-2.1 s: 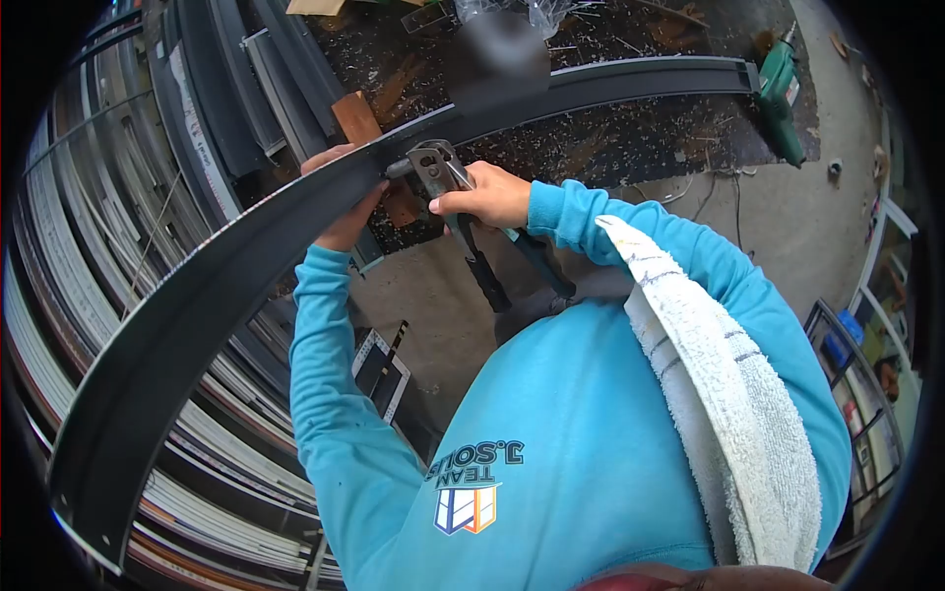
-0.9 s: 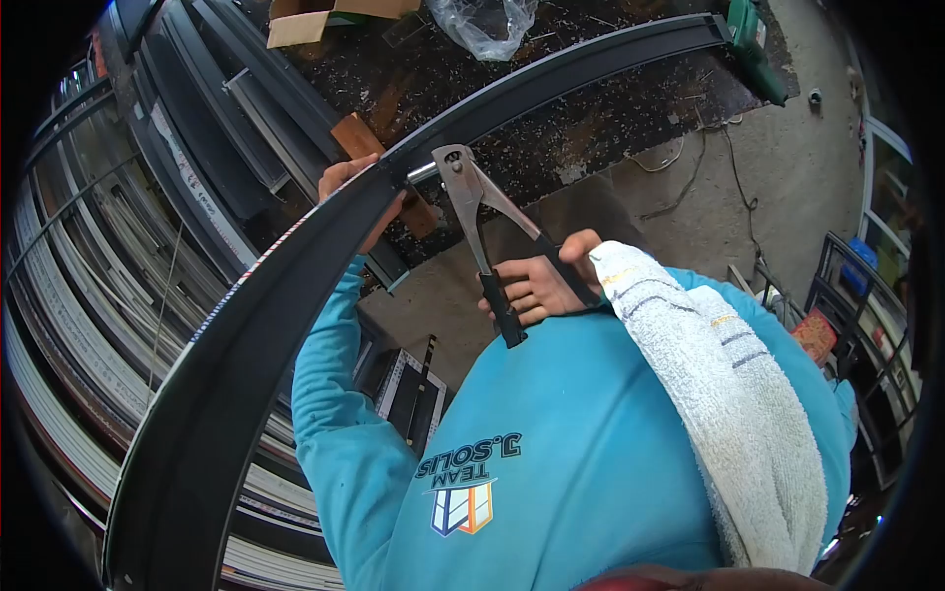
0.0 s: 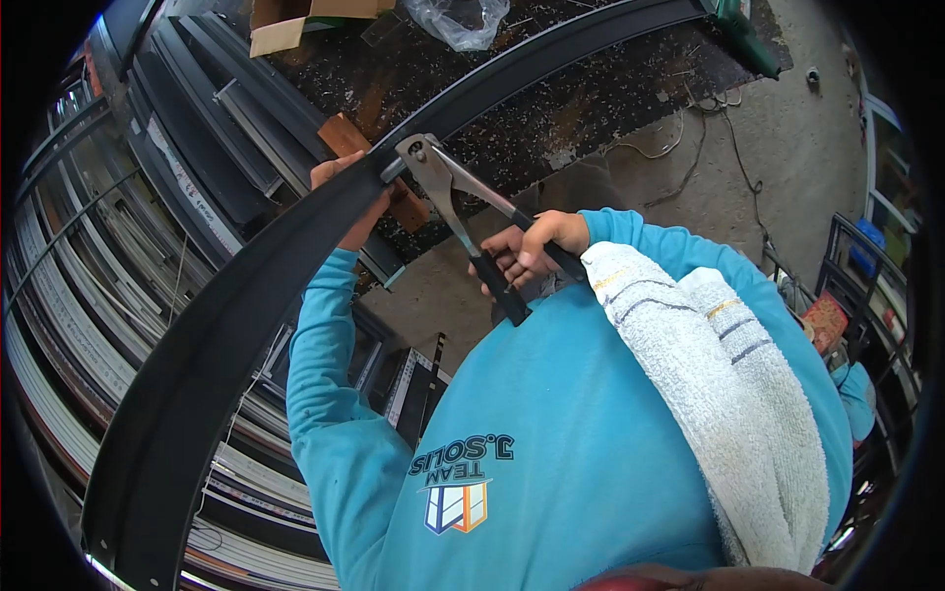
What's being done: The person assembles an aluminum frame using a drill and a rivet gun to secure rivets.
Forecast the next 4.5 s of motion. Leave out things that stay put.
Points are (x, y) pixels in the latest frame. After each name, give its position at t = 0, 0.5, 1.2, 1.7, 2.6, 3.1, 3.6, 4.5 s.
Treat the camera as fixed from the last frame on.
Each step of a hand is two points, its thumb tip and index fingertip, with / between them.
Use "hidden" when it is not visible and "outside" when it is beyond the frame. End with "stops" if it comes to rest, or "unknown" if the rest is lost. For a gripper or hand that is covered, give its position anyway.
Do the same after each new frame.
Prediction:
L-shaped dark aluminum frame: (375, 167) (376, 169) (383, 162) (382, 165) (380, 158) (363, 170) (362, 152) (359, 134)
hand rivet gun with black grips: (470, 207) (465, 210) (463, 201) (694, 198) outside outside stops
metal file with blue handle: hidden hidden hidden hidden outside outside (476, 116) (445, 124)
left hand: (391, 188)/(361, 154) (386, 190)/(361, 159) (391, 184)/(369, 157) (393, 184)/(368, 164) (386, 180)/(355, 157) (514, 150)/(485, 153) (571, 46)/(497, 18) (563, 45)/(497, 24)
right hand: (527, 261)/(476, 271) (571, 233)/(526, 240) (477, 245)/(471, 246) (743, 244)/(731, 218) outside outside (545, 78)/(533, 78) (501, 105)/(483, 97)

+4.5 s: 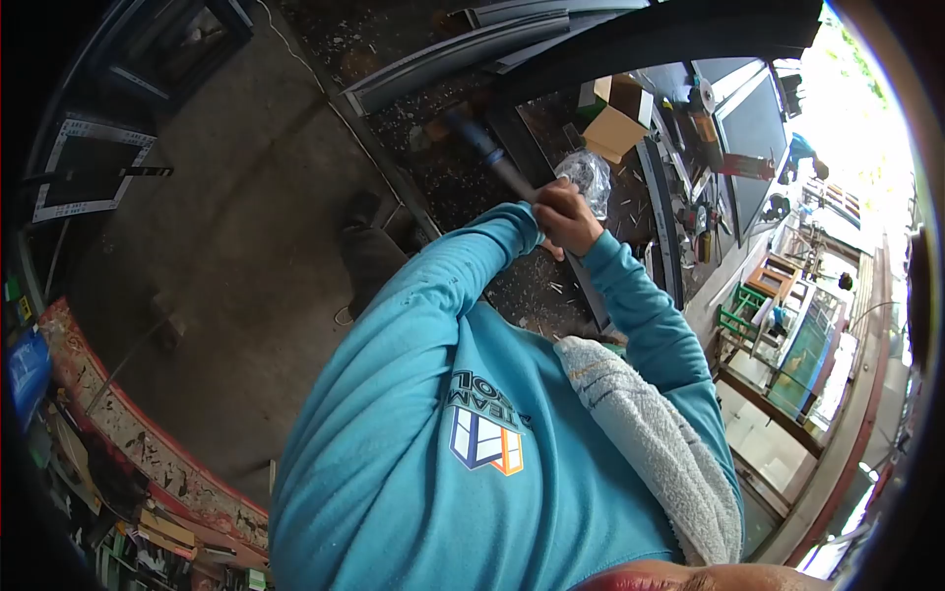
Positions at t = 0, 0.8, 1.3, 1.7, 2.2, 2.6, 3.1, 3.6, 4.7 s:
L-shaped dark aluminum frame: (495, 100) (491, 113) (515, 114) (511, 106) (510, 93) (479, 96) (497, 111) (613, 81) (622, 376)
metal file with blue handle: (509, 170) (573, 228) (625, 248) stops
small wooden block: (517, 91) (517, 91) (517, 91) (517, 91) (517, 91) (517, 91) (503, 85) (482, 112) (473, 111)
left hand: (555, 252)/(566, 210) (563, 250)/(580, 217) (519, 115)/(516, 82) (505, 120)/(530, 87) (503, 124)/(504, 96) (491, 137)/(488, 101) (454, 122)/(450, 113) (469, 144)/(455, 130) (531, 203)/(570, 207)
right hand: (538, 212)/(534, 199) (610, 269)/(606, 268) (609, 269)/(622, 255) (561, 270)/(580, 243) (574, 280)/(600, 252) (571, 276)/(575, 247) (576, 285)/(566, 273) (608, 300)/(609, 273) (638, 397)/(642, 399)

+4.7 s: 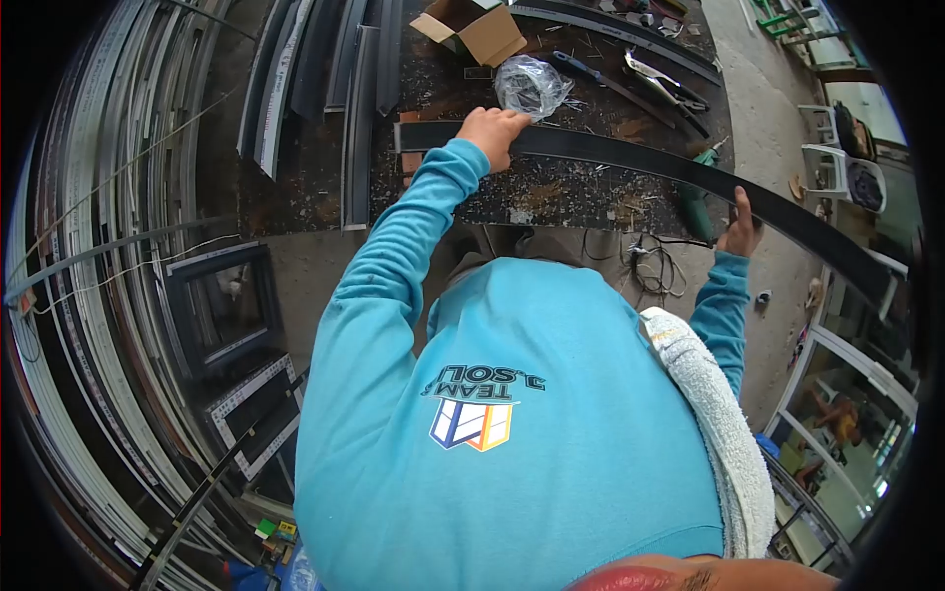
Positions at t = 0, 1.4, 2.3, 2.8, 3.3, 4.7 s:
L-shaped dark aluminum frame: (716, 180) (674, 156) stops
green electric drill: (697, 185) (682, 207) (679, 187) (722, 227) (756, 310) (708, 263)
straight dark aluminum profile: (620, 33) (620, 33) (473, 39) (539, 178) (597, 223) hidden
left hand: (500, 153)/(525, 122) (554, 11)/(542, 5) (452, 101)/(448, 85) (495, 185)/(497, 171) (585, 235)/(597, 205) unknown
right hand: (737, 190)/(745, 187) (711, 183)/(728, 173) (677, 191)/(722, 173) (717, 231)/(745, 230) (774, 341)/(766, 312) (742, 276)/(726, 225)

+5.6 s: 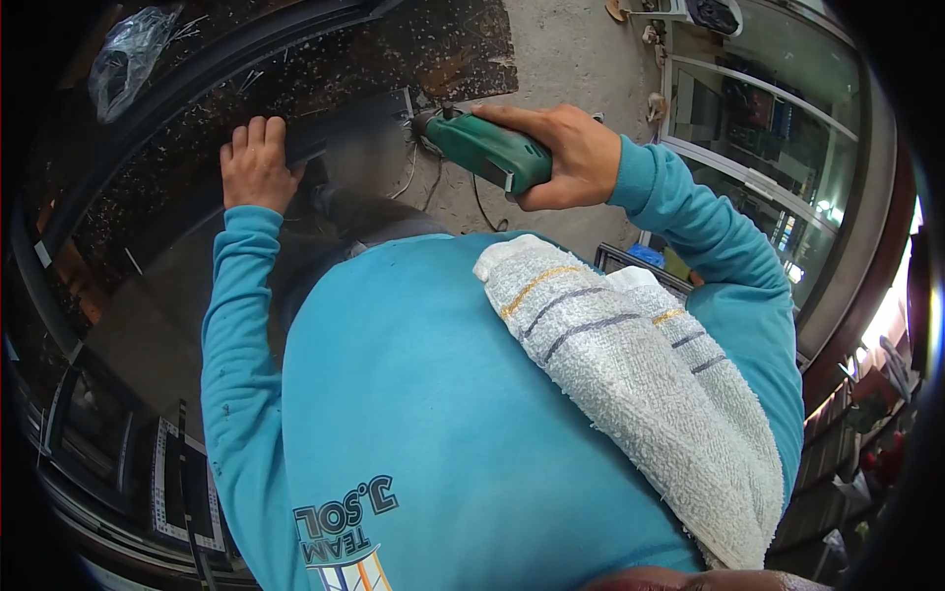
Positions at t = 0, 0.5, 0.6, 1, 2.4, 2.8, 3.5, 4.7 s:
green electric drill: (490, 151) (487, 131) (485, 120) (480, 109) (188, 279) (99, 343) (95, 341) (83, 377)
straight dark aluminum profile: (269, 160) (269, 157) (269, 157) (267, 158) (244, 175) (172, 221) (170, 226) hidden
left hand: (293, 160)/(277, 127) (291, 163)/(277, 128) (291, 165)/(278, 128) (290, 165)/(277, 126) (276, 161)/(272, 127) (254, 179)/(243, 149) (242, 201)/(229, 171) (223, 215)/(210, 188)
right hand: (532, 195)/(484, 111) (528, 174)/(481, 95) (525, 158)/(479, 86) (519, 150)/(476, 81) (268, 377)/(162, 205) (125, 376)/(80, 306) (119, 376)/(76, 305) (109, 409)/(73, 338)

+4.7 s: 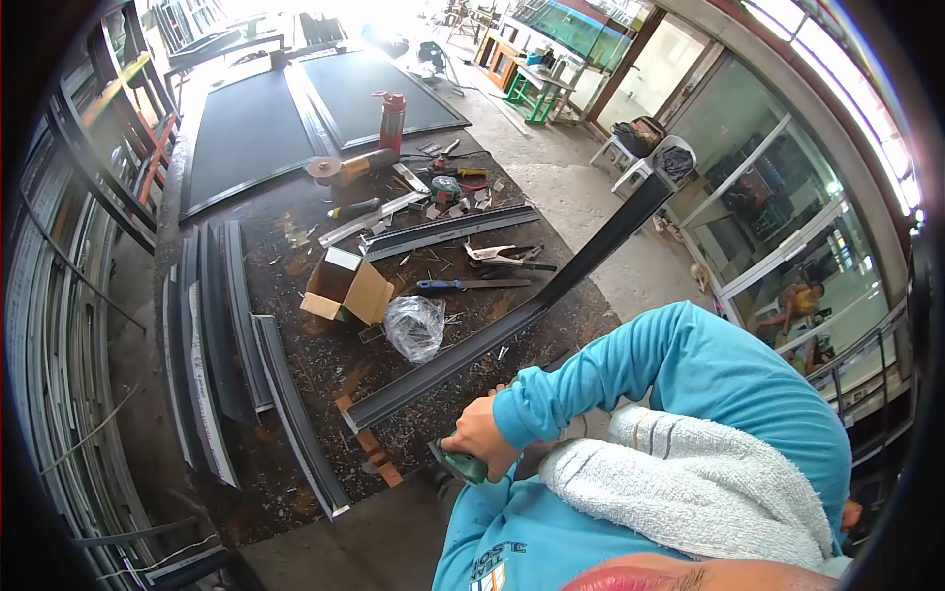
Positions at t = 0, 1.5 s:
green electric drill: (462, 462) (495, 444)
left hand: (499, 429)/(487, 414) (510, 413)/(491, 401)
right hand: (500, 467)/(451, 445) (531, 444)/(474, 425)

